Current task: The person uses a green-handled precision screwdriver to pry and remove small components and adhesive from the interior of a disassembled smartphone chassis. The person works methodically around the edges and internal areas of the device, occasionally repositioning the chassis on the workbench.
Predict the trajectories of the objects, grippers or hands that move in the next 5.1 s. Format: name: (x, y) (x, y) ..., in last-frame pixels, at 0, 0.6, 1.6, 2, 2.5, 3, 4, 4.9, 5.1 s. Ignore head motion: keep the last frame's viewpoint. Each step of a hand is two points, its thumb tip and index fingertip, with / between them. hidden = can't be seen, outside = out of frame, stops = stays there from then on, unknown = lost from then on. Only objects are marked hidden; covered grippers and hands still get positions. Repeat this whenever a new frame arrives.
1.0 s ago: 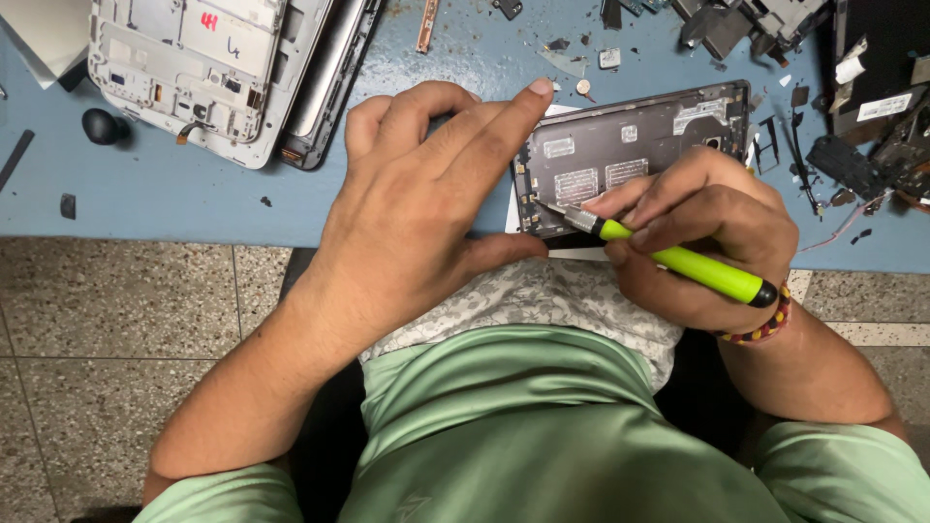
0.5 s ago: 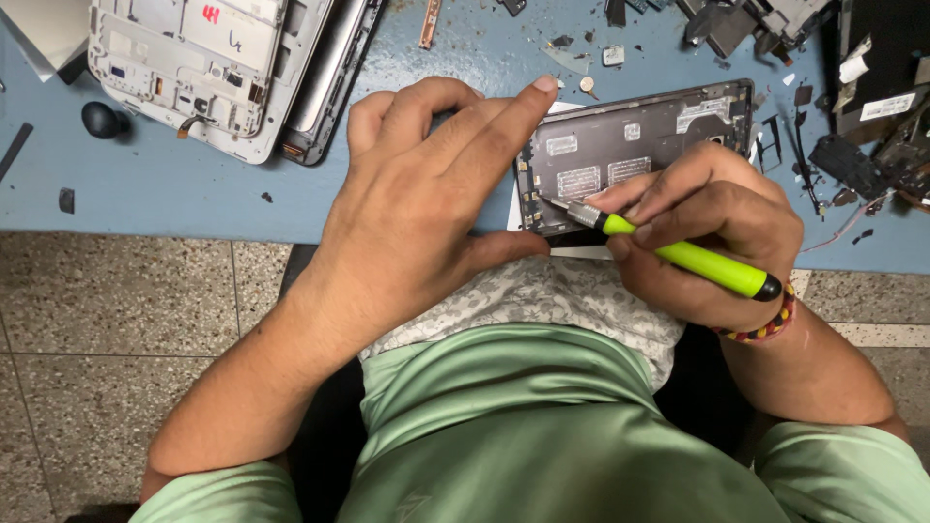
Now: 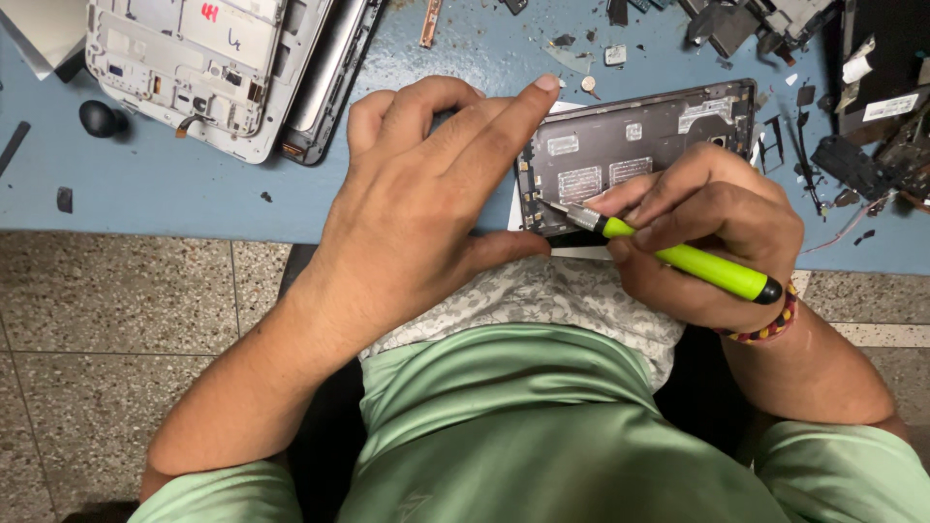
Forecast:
green-handled precision tool: (676, 254) (683, 255) (682, 259) (681, 260) (669, 259) (686, 250) (655, 264) (667, 265) (666, 262)
right hand: (613, 240)/(647, 239) (619, 240)/(655, 241) (617, 240)/(653, 245) (614, 245)/(650, 247) (608, 250)/(643, 248) (618, 251)/(649, 246) (601, 266)/(626, 256) (606, 260)/(641, 255) (606, 265)/(639, 257)

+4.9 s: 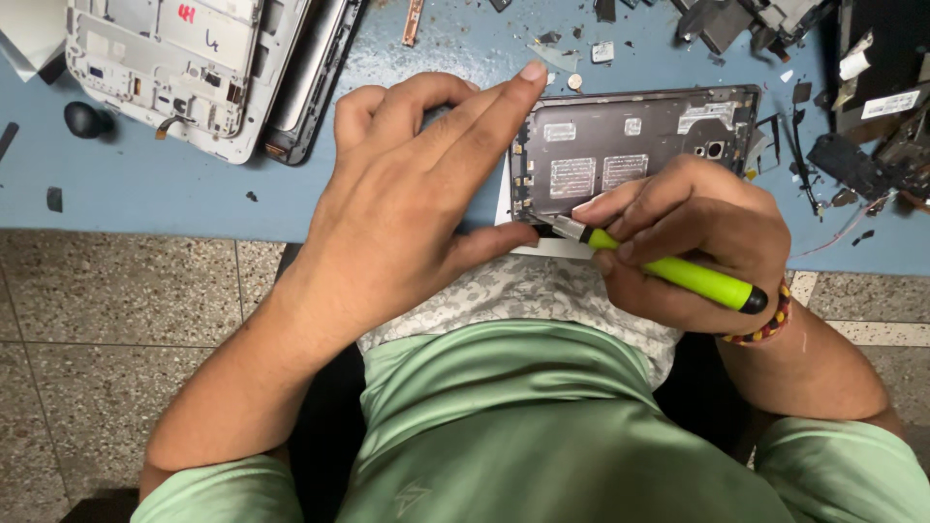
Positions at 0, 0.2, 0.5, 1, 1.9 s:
green-handled precision tool: (658, 264) (657, 262) (654, 256) (659, 257) (657, 221)
right hand: (598, 259)/(632, 254) (598, 264)/(630, 257) (599, 258)/(629, 254) (602, 254)/(635, 252) (599, 215)/(631, 209)

